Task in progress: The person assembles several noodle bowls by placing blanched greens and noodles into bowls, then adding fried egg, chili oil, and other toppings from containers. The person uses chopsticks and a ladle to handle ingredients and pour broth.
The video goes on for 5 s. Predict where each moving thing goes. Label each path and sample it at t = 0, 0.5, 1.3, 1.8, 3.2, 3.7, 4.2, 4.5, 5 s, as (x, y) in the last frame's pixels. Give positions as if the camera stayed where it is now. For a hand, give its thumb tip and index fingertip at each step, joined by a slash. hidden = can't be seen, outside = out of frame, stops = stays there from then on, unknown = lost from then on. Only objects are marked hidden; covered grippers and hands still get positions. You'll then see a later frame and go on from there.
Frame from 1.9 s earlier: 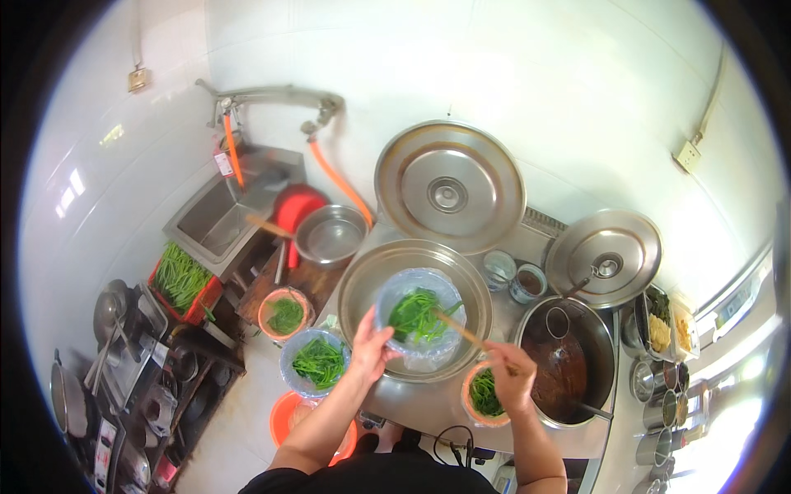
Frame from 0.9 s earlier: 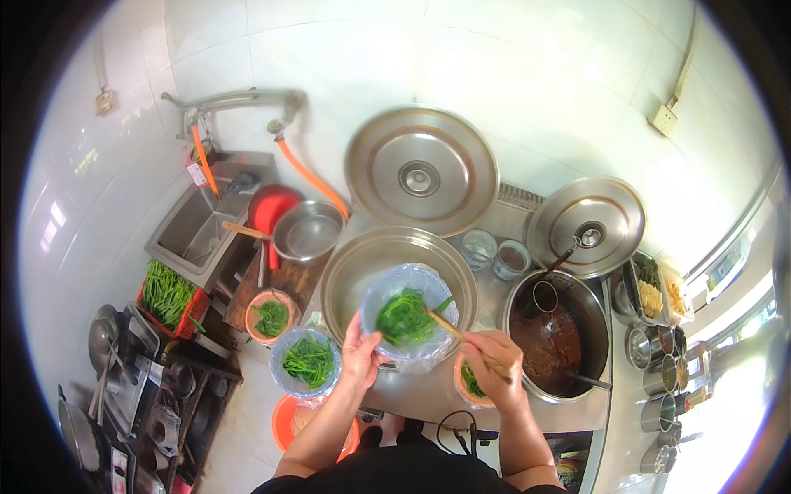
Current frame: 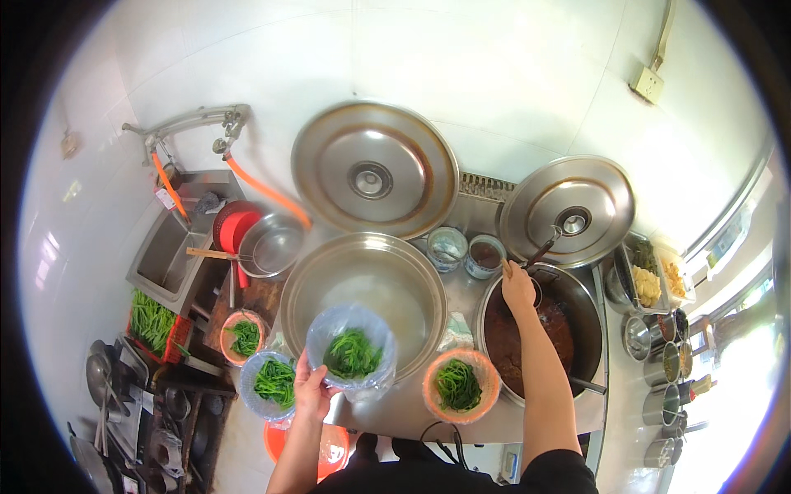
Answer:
blue bowl lined with plastic: (351, 348) (365, 343) (448, 295) (408, 306) (260, 349) (257, 353) (239, 381) (235, 381) (239, 369)
long wooden chopsticks: (508, 270) (495, 257) (497, 296) (499, 336) (495, 257) (441, 256) (354, 323) (359, 326) (335, 341)
small metal seasoning spoon: hidden hidden (469, 297) (428, 301) hidden hidden hidden hidden hidden
left hand: (324, 369)/(312, 345) (339, 360)/(327, 338) (423, 310)/(409, 288) (382, 328)/(366, 302) (243, 383)/(227, 366) (239, 386)/(225, 369) (222, 410)/(209, 390) (215, 409)/(206, 391) (220, 398)/(209, 379)
right hand: (504, 267)/(509, 269) (494, 262)/(496, 270) (486, 305)/(484, 306) (451, 313)/(454, 314) (492, 260)/(499, 267) (450, 240)/(442, 249) (349, 313)/(353, 321) (362, 313)/(360, 321) (325, 346)/(324, 342)

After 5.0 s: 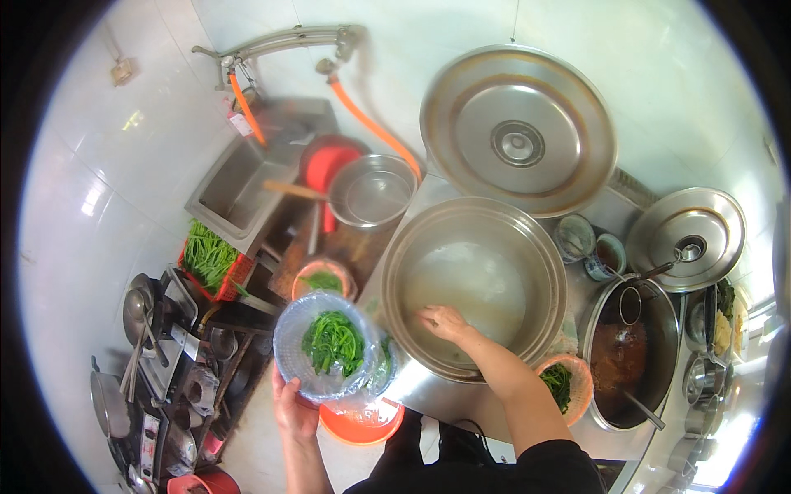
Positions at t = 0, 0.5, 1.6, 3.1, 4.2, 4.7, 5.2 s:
blue bowl lined with plastic: (326, 346) (306, 365) (342, 320) (426, 305) (409, 312) (423, 325) (431, 305)
long wooden chopsticks: (433, 316) (456, 299) (499, 276) (516, 330) (512, 345) (520, 284) (557, 282)
portion of white noodles: hidden (421, 284) (466, 273) (426, 305) (413, 315) (432, 337) (436, 309)
left hand: (298, 381)/(282, 353) (283, 402)/(265, 377) (318, 352)/(300, 327) (386, 332)/(370, 290) (370, 337)/(357, 294) (386, 345)/(376, 306) (411, 328)/(389, 299)
right hand: (421, 320)/(420, 315) (470, 295)/(465, 296) (528, 285)/(525, 281) (524, 328)/(515, 318) (520, 346)/(511, 341) (572, 289)/(557, 276) (630, 303)/(610, 274)

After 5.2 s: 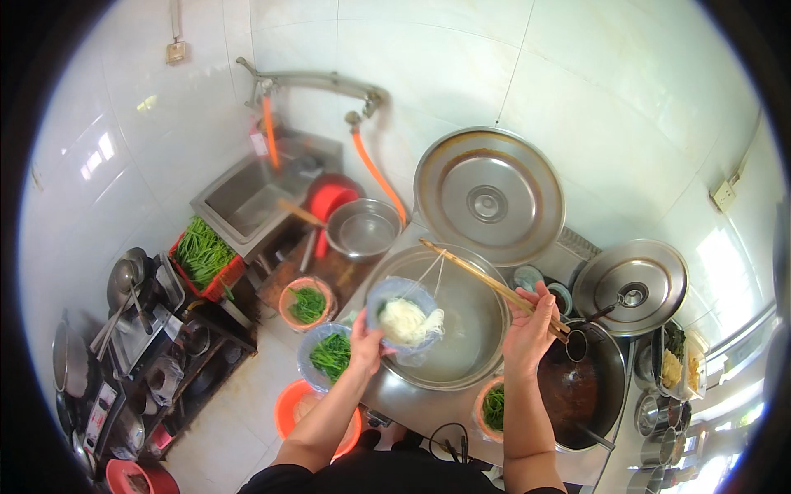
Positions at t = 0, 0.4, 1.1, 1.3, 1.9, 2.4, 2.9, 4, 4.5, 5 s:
blue bowl lined with plastic: (402, 316) (402, 318) (407, 322) (403, 320) (411, 318) (414, 315) (426, 332) (366, 334) (323, 347) (323, 352)
long wooden chopsticks: (497, 287) (538, 216) (489, 343) (486, 367) (473, 363) (478, 373) (478, 354) (491, 318) (418, 346) (432, 328)
portion of white noodles: (405, 320) (407, 322) (412, 325) (407, 323) (415, 323) (417, 318) (430, 337) (373, 335) (320, 348) (321, 353)
left hand: (383, 331)/(368, 308) (387, 331)/(372, 309) (382, 334)/(371, 310) (378, 335)/(364, 309) (390, 337)/(375, 313) (390, 336)/(377, 309) (397, 349)/(384, 321) (339, 359)/(330, 335) (304, 378)/(284, 352) (301, 381)/(281, 355)
right hand: (550, 300)/(538, 285) (625, 253)/(602, 226) (503, 344)/(496, 343) (498, 364)/(495, 362) (493, 371)/(488, 367) (516, 377)/(502, 383) (513, 367)/(501, 368) (508, 323)/(501, 322) (412, 345)/(412, 344) (449, 328)/(445, 329)

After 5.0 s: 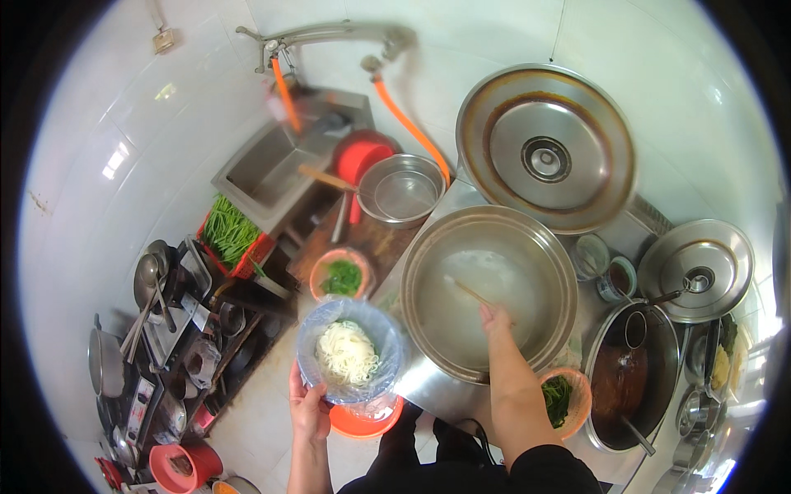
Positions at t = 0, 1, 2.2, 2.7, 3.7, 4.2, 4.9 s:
blue bowl lined with plastic: (350, 351) (363, 352) (474, 311) (463, 333) (468, 351) (477, 335) (481, 344)
long wooden chopsticks: (481, 300) (559, 223) (522, 348) (562, 310) (611, 265) hidden (692, 239)
portion of white noodles: (347, 352) (359, 354) (475, 312) (468, 334) (479, 350) (481, 338) (485, 344)
left hand: (324, 387)/(302, 356) (351, 344)/(334, 310) (449, 317)/(440, 285) (434, 337)/(422, 303) (419, 340)/(412, 307) (442, 328)/(432, 297) (448, 331)/(440, 300)
right hand: (499, 301)/(495, 301) (600, 246)/(593, 240) (526, 350)/(523, 337) (601, 327)/(598, 312) (662, 288)/(644, 270) unknown

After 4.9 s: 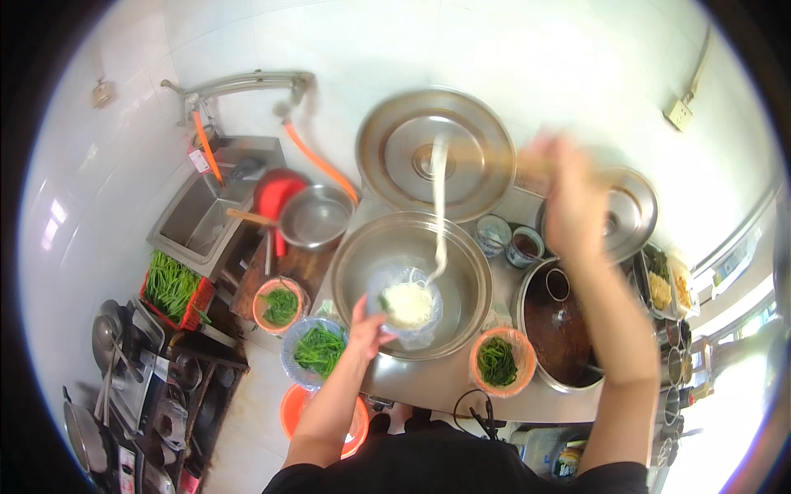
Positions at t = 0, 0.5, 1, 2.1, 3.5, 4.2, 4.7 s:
blue bowl lined with plastic: (405, 304) (396, 310) (427, 316) (608, 405) stops
long wooden chopsticks: (519, 164) (468, 301) (464, 354) (638, 454) (432, 280) (417, 279) (422, 284)
orange bowl lined with plastic: (502, 362) (502, 362) (502, 362) (502, 362) (416, 392) (373, 371) (310, 339)
portion of white noodles: (409, 304) (404, 311) (432, 316) (609, 405) stops
left hand: (383, 319)/(369, 296) (366, 336)/(356, 304) (393, 335)/(385, 303) (586, 404)/(580, 390) (395, 393)/(387, 378) (339, 388)/(327, 364) (296, 366)/(280, 346)
right hand: (553, 152)/(533, 149) (501, 299)/(488, 298) (481, 369)/(478, 366) (646, 476)/(644, 471) (433, 276)/(436, 279) (417, 283)/(414, 280) (432, 283)/(429, 283)

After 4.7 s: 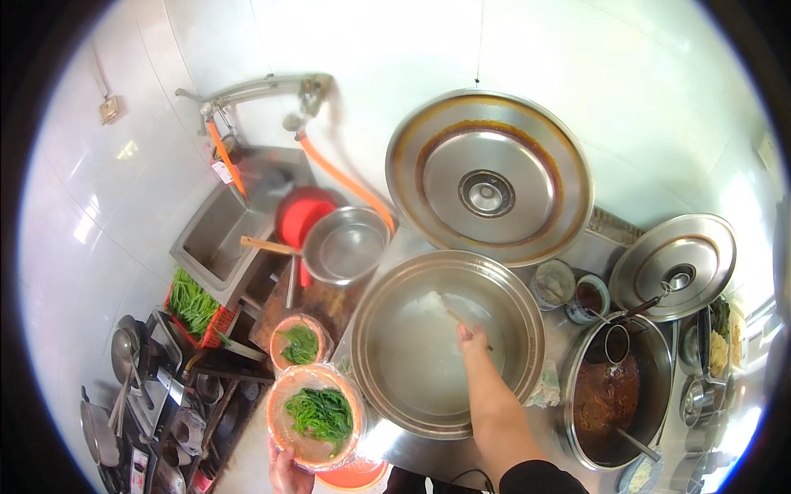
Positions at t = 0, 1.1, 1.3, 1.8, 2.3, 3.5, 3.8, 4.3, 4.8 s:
long wooden chopsticks: (465, 325) (592, 96) (571, 180) (522, 372) (488, 344) (583, 174) (483, 362) (491, 371) (521, 320)
orange bowl lined with plastic: (315, 417) (393, 306) (430, 329) (424, 341) (392, 359) (424, 345) (424, 347) (395, 356) (398, 349)
portion of white noodles: (431, 303) (501, 157) (476, 212) (424, 342) (399, 362) (427, 377) (433, 361) (409, 359) (408, 353)
left hand: (295, 451)/(281, 419) (378, 326)/(369, 294) (408, 341)/(400, 309) (405, 359)/(391, 332) (360, 381)/(352, 346) (405, 361)/(394, 334) (401, 369)/(390, 338) (365, 380)/(356, 348) (374, 372)/(365, 345)
right hand: (476, 326)/(473, 324) (664, 160)/(651, 142) (645, 213)/(630, 192) (529, 372)/(527, 362) (518, 346)/(511, 335) (691, 173)/(641, 135) (496, 353)/(495, 345) (500, 370)/(496, 361) (572, 334)/(555, 312)

